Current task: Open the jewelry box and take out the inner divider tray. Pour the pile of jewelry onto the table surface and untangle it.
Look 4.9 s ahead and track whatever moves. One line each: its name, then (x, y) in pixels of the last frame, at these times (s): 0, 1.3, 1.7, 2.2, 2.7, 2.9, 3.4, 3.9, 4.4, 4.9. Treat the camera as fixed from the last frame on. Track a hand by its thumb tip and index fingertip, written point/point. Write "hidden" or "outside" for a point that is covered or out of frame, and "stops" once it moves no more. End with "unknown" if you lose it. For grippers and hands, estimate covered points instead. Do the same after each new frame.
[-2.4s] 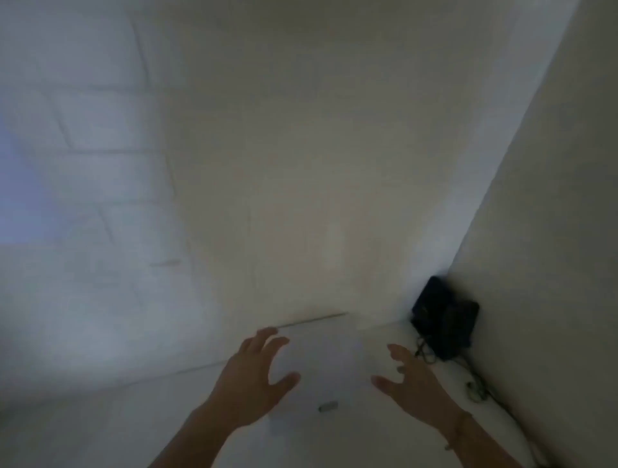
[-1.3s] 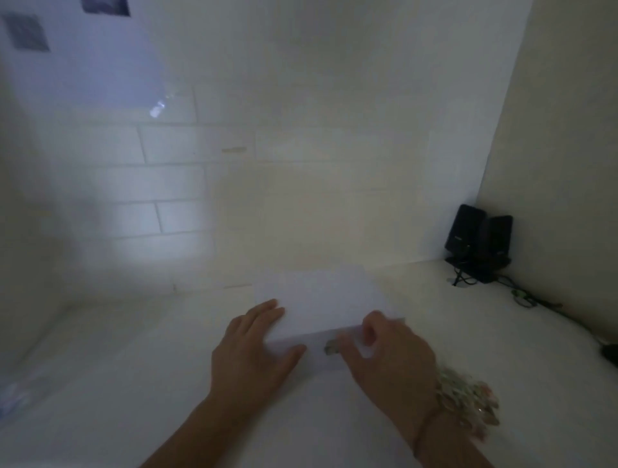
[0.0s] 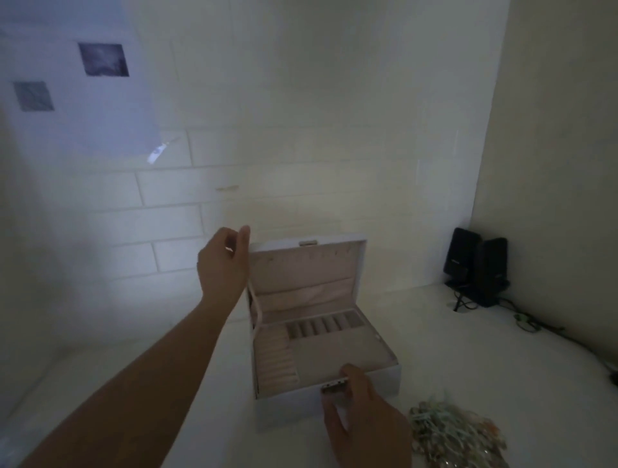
white jewelry box: (319, 338) (313, 339) (313, 339) (313, 339) (313, 339) (315, 333) (345, 320) stops
inner divider tray: (322, 350) (322, 346) (320, 335) (364, 291) (479, 353) (466, 354) (475, 354) stops
mint green ribbon necklace: (444, 423) (444, 423) (444, 423) (444, 423) (444, 423) (444, 423) (444, 423) (444, 423) (398, 351) (429, 372)
left hand: (244, 227)/(241, 245) (259, 337)/(256, 310) (256, 315)/(262, 323) (288, 264)/(302, 271) (420, 389)/(430, 389) (393, 391)/(373, 366) (404, 380)/(391, 371) (429, 396)/(433, 377) (404, 357)/(413, 367) (421, 373)/(427, 380)
right hand: (318, 403)/(330, 367) (278, 329)/(292, 329) (289, 325)/(293, 316) (432, 291)/(419, 280) (549, 355)/(539, 349) (521, 351)/(519, 348) (506, 366)/(511, 363) (465, 405)/(472, 419) (438, 364)/(434, 365) (457, 363)/(457, 373)

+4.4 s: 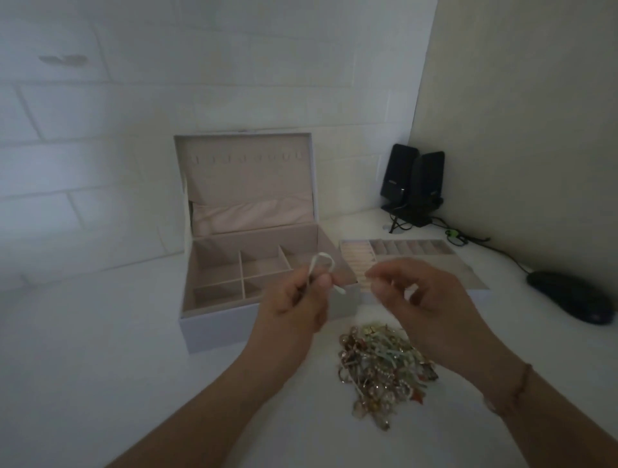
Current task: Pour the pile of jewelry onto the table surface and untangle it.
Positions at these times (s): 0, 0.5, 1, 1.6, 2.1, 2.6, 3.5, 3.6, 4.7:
tangled pile of jewelry: (384, 371) (384, 371) (384, 371) (382, 377) (405, 390) (410, 393) (413, 399) (421, 403) (429, 386)
mint green ribbon necklace: (323, 272) (360, 292) (342, 288) (285, 347) (212, 380) stops
left hand: (328, 276)/(340, 287) (350, 293)/(357, 301) (355, 290)/(340, 327) (290, 347)/(278, 347) (280, 336)/(306, 290) (321, 380)/(335, 350) (350, 379)/(353, 372) (348, 382)/(348, 374) (343, 358)/(346, 343)
right hand: (370, 280)/(365, 282) (391, 277)/(391, 288) (388, 273)/(377, 260) (362, 368)/(360, 356) (371, 339)/(357, 320) (384, 379)/(367, 355) (391, 414)/(368, 385) (405, 378)/(387, 358) (457, 316)/(446, 314)

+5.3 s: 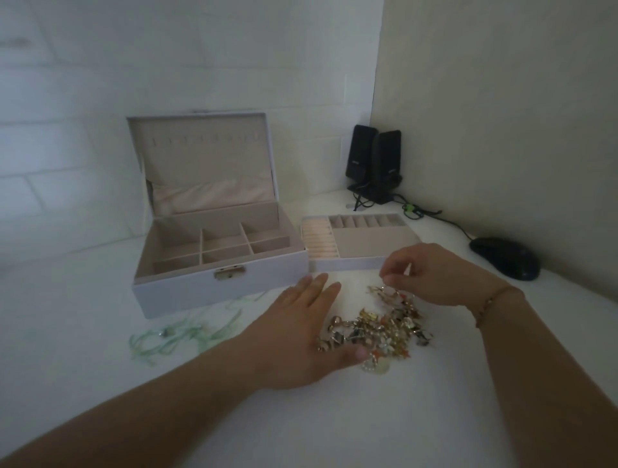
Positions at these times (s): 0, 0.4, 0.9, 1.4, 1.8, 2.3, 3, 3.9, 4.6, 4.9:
tangled pile of jewelry: (379, 333) (407, 334) (380, 347) stops
gold spiral wire earring: (379, 291) (393, 289) (327, 278) (313, 289) (314, 295) (306, 311) (282, 313) stops
gold spiral wire earring: hidden hidden hidden hidden hidden hidden (379, 283) (351, 303) stops
left hand: (364, 350)/(337, 277) (442, 376)/(408, 288) (331, 282)/(331, 271) (303, 292)/(308, 294) (305, 294)/(308, 297) (302, 316)/(299, 317) (279, 311)/(289, 297) (278, 313)/(292, 297) (293, 308)/(302, 294) (311, 305)/(317, 285)
right hand: (381, 278)/(379, 279) (394, 292)/(390, 287) (325, 278)/(326, 270) (409, 346)/(415, 307) (424, 310)/(416, 300) (405, 310)/(401, 315) (402, 286)/(395, 281) (398, 295)/(391, 291) (386, 307)/(389, 304) (379, 295)/(376, 287)

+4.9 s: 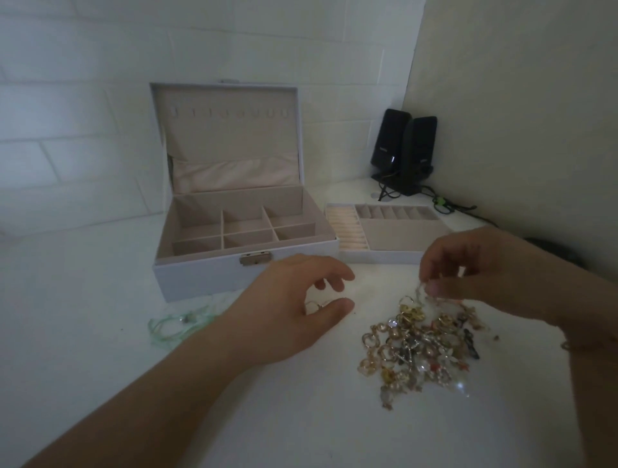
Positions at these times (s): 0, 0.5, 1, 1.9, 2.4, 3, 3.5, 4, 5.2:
gold spiral wire earring: (408, 305) (406, 306) (373, 275) (400, 272) (376, 253) (332, 290) (321, 320) (322, 314) (326, 301)
dark flower stud earring: hidden hidden (362, 299) (376, 304) stops
left hand: (349, 300)/(355, 279) (315, 303)/(320, 300) (308, 296)/(324, 291) (326, 314)/(330, 297) (370, 295)/(374, 293) (308, 297)/(321, 272) (317, 311)/(327, 259) (308, 303)/(325, 263) (312, 341)/(333, 294)
right hand: (424, 294)/(423, 285) (409, 314)/(404, 305) (384, 273)/(380, 268) (406, 286)/(398, 277) (388, 273)/(381, 254) (331, 279)/(333, 277) (315, 303)/(316, 290) (326, 312)/(314, 295) (385, 303)/(372, 289)

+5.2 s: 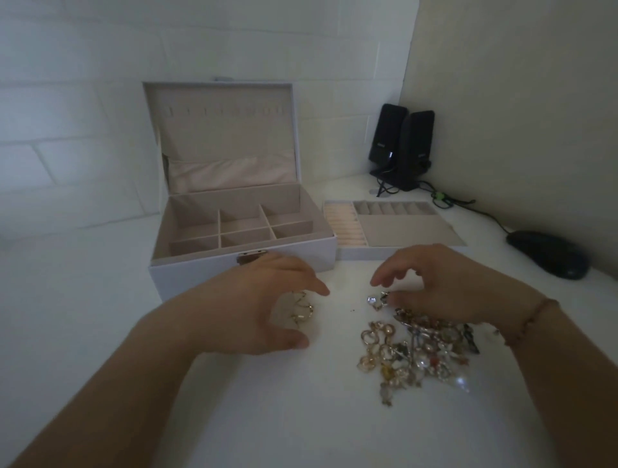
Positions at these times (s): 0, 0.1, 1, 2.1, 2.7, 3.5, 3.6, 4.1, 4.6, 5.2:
tangled pile of jewelry: (417, 349) (417, 349) (425, 341) (432, 384) stops
dark flower stud earring: (377, 300) (376, 301) (448, 256) (362, 281) stops
dark flower stud earring: hidden hidden hidden hidden (396, 360) (376, 277) (371, 282) stops
yellow gold earring: hidden hidden hidden hidden hidden (411, 328) (411, 328) (414, 328) (421, 332) (403, 286)
left hand: (311, 339)/(331, 291) (306, 331)/(328, 289) (427, 355)/(392, 277) (337, 298)/(339, 281) (342, 294)/(352, 272) (346, 303)/(354, 289) (350, 304)/(355, 290) (349, 305)/(353, 291) (344, 301)/(349, 289) (342, 298)/(348, 285)
right hand: (384, 299)/(371, 286) (382, 301)/(370, 291) (452, 259)/(443, 256) (360, 286)/(362, 279) (393, 365)/(380, 337) (375, 275)/(380, 276) (370, 278)/(375, 279) (409, 326)/(407, 323) (413, 328)/(411, 324) (424, 335)/(425, 331)

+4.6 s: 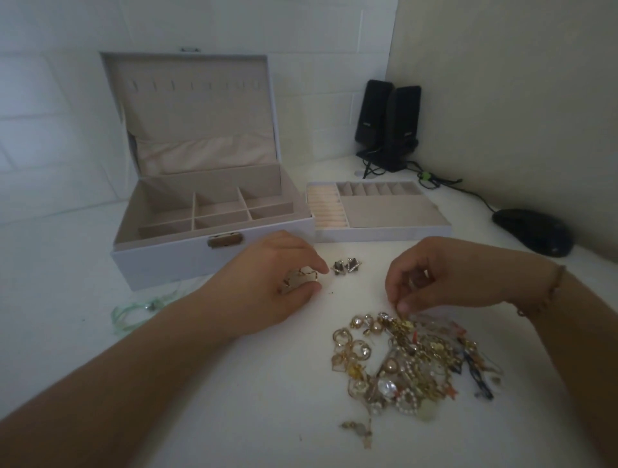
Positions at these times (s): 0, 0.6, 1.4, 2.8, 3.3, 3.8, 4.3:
yellow gold earring: (399, 313) (380, 267) stops
yellow gold earring: hidden (405, 323) (408, 288) hidden hidden hidden hidden
left hand: (320, 283)/(326, 271) (317, 280)/(325, 267) (318, 278)/(325, 268) (334, 305)/(343, 304) (330, 298)/(338, 297) (328, 293)/(338, 291) (328, 291)/(338, 286)
right hand: (391, 309)/(389, 305) (400, 315)/(402, 312) (407, 292)/(405, 288) (348, 325)/(343, 321) (347, 319)/(346, 312) (348, 323)/(355, 319) (356, 325)/(348, 324)

